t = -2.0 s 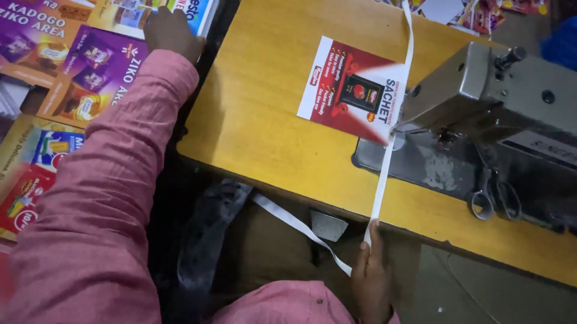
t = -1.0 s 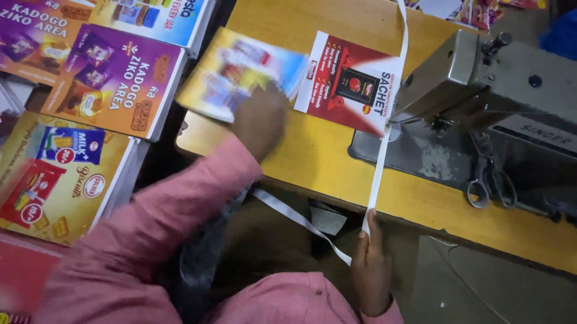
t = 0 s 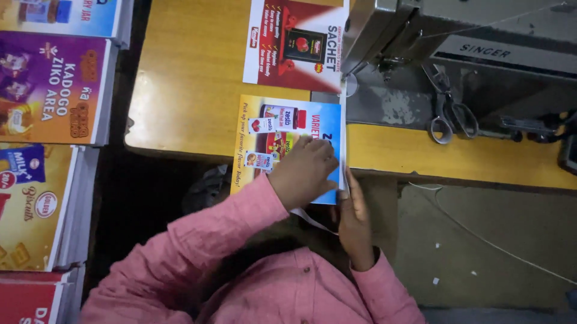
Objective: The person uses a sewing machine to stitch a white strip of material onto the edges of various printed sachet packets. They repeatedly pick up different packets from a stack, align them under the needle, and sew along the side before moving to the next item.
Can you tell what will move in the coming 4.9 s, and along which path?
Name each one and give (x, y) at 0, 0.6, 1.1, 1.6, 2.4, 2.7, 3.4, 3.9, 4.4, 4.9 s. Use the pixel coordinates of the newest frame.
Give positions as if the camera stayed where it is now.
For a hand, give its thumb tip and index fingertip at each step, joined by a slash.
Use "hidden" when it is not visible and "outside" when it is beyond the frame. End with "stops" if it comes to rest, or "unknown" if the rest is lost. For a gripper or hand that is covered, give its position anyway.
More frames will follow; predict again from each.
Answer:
red and white Sachet flyer: (294, 45) (294, 45) (294, 45) (294, 45) (298, 27) (298, 29) (294, 32) (292, 46) (293, 36) hidden
blue and yellow Zesta flyer: (287, 149) (289, 149) (289, 148) (286, 146) (289, 128) (291, 127) (292, 111) (290, 105) (292, 87) (293, 68)
long white fabric strip: (343, 162) (343, 165) (342, 164) (341, 163) (343, 147) (343, 149) (345, 141) (343, 151) (343, 141) (344, 131)
left hand: (336, 189)/(333, 166) (340, 145)/(344, 124) (351, 154)/(345, 129) (352, 155)/(345, 128) (352, 135)/(346, 107) (351, 132)/(346, 108) (350, 120)/(341, 103) (349, 143)/(346, 122) (345, 143)/(343, 123) (339, 127)/(339, 122)
right hand: (347, 191)/(347, 168) (343, 195)/(345, 169) (338, 198)/(338, 168) (336, 195)/(336, 168) (343, 180)/(344, 157) (343, 183)/(345, 160) (344, 170)/(347, 147) (343, 190)/(343, 158) (343, 168)/(342, 145) (347, 144)/(341, 125)

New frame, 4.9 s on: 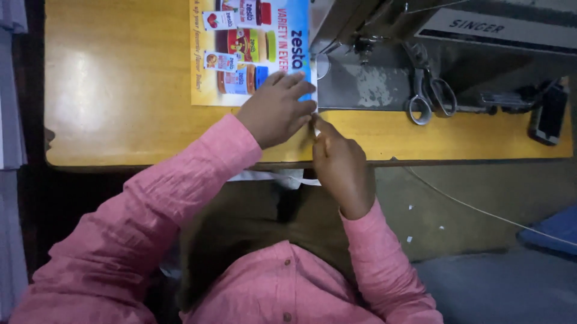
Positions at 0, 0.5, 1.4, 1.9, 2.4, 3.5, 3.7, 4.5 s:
blue and yellow Zesta flyer: (251, 49) (251, 23) (249, 29) (247, 35) stops
purple and orange Kadogo flyer: outside outside outside outside outside (174, 167) (244, 164) (256, 157)
long white fabric strip: (316, 121) (314, 100) (315, 139) (318, 156) (317, 147) (316, 164) (319, 156) (319, 163)
left hand: (311, 117)/(310, 111) (306, 94)/(309, 92) (310, 100)/(313, 95) (321, 153)/(315, 134) (255, 154)/(250, 146) (245, 157)/(243, 153) (315, 181)/(308, 175) (312, 136)/(309, 116)
right hand: (321, 138)/(313, 115) (318, 114)/(311, 92) (320, 175)/(319, 150) (321, 204)/(316, 175) (319, 193)/(318, 168) (320, 198)/(320, 171) (328, 200)/(322, 174) (323, 199)/(324, 171)

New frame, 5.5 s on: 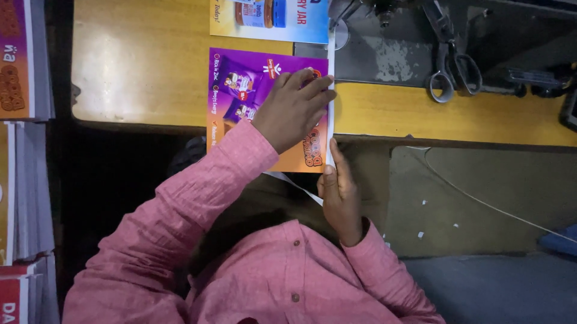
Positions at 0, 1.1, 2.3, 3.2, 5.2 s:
blue and yellow Zesta flyer: (269, 11) (269, 3) hidden outside outside
purple and orange Kadogo flyer: (268, 111) (268, 72) (266, 43) outside outside
long white fabric strip: (330, 133) (329, 108) (328, 111) (328, 76) (329, 115)
left hand: (328, 112)/(333, 93) (333, 94)/(331, 70) (331, 117)/(327, 103) (325, 87)/(326, 77) unknown
right hand: (330, 169)/(331, 143) (330, 137)/(330, 111) (330, 151)/(326, 123) (328, 97)/(326, 87) (324, 158)/(329, 129)

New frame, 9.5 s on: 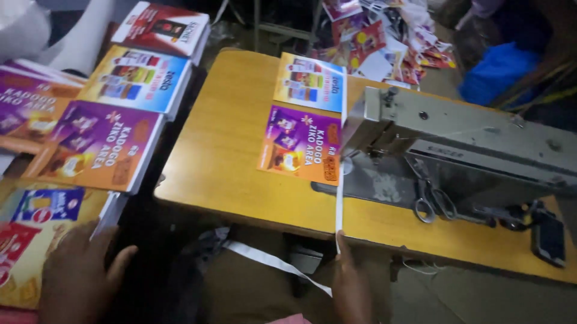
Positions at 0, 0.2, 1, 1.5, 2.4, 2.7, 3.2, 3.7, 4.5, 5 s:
long white fabric strip: (339, 220) (341, 221) (341, 219) (341, 218) (342, 222) (341, 222) (329, 231) (333, 227) stops
left hand: (135, 250)/(117, 228) (130, 258)/(107, 239) (141, 131)/(210, 77) (248, 73)/(271, 76) (257, 218)/(254, 200) (267, 272)/(269, 252) (294, 289)/(291, 284) (187, 298)/(192, 287) (145, 214)/(119, 196) (90, 208)/(44, 196)

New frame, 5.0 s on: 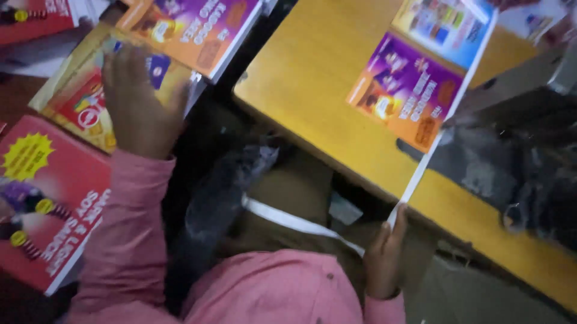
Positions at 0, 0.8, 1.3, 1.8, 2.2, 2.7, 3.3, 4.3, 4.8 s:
purple and orange Kadogo flyer: (406, 92) (406, 92) (406, 92) (406, 92) (406, 92) (406, 92) (406, 92) (406, 92) (421, 68)
golden biscuits flyer: (113, 90) (171, 80) (340, 148) (345, 171) (353, 174) (353, 174) (350, 172) (360, 155) (361, 159)
long white fabric strip: (406, 194) (407, 194) (413, 197) (412, 199) (413, 204) (412, 199) (410, 196) (416, 182) (417, 181)
left hand: (179, 81)/(140, 51) (211, 92)/(213, 80) (398, 178)/(396, 178) (399, 196)/(398, 190) (401, 193)/(411, 178) (412, 192)/(423, 177) (413, 194)/(421, 171) (416, 178)/(423, 165) (396, 66)/(400, 60)
right hand: (389, 228)/(404, 209) (388, 226)/(403, 206) (403, 225)/(409, 208) (403, 229)/(410, 208) (397, 227)/(408, 206) (392, 229)/(406, 206) (396, 226)/(404, 204) (405, 208)/(414, 188) (398, 213)/(409, 195)

